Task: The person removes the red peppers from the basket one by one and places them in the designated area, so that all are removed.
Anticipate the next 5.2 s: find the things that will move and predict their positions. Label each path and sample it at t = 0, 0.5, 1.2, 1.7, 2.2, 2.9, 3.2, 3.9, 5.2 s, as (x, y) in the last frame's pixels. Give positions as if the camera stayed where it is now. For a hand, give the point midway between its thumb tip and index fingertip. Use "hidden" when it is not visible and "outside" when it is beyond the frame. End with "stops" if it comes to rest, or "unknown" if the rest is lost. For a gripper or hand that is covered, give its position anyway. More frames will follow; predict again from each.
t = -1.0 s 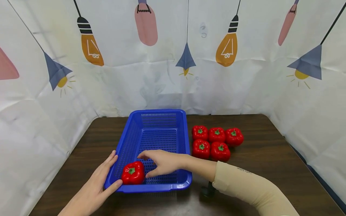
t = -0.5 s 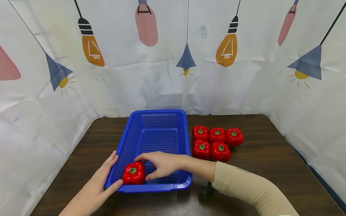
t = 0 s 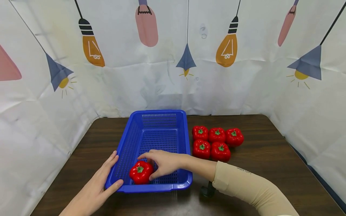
red bell pepper: (141, 173) (143, 173) (144, 169) (146, 167) (153, 162) (169, 155) (176, 153) (197, 144) (243, 143)
right hand: (137, 171) (139, 172) (138, 168) (140, 166) (147, 161) (165, 154) (173, 151) (194, 142) (243, 142)

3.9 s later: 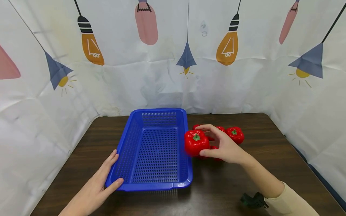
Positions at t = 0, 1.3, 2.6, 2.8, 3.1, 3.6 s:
red bell pepper: (197, 143) (243, 141) (244, 154) (243, 152) (241, 151) (240, 151)
right hand: (194, 141) (243, 140) (243, 153) stops

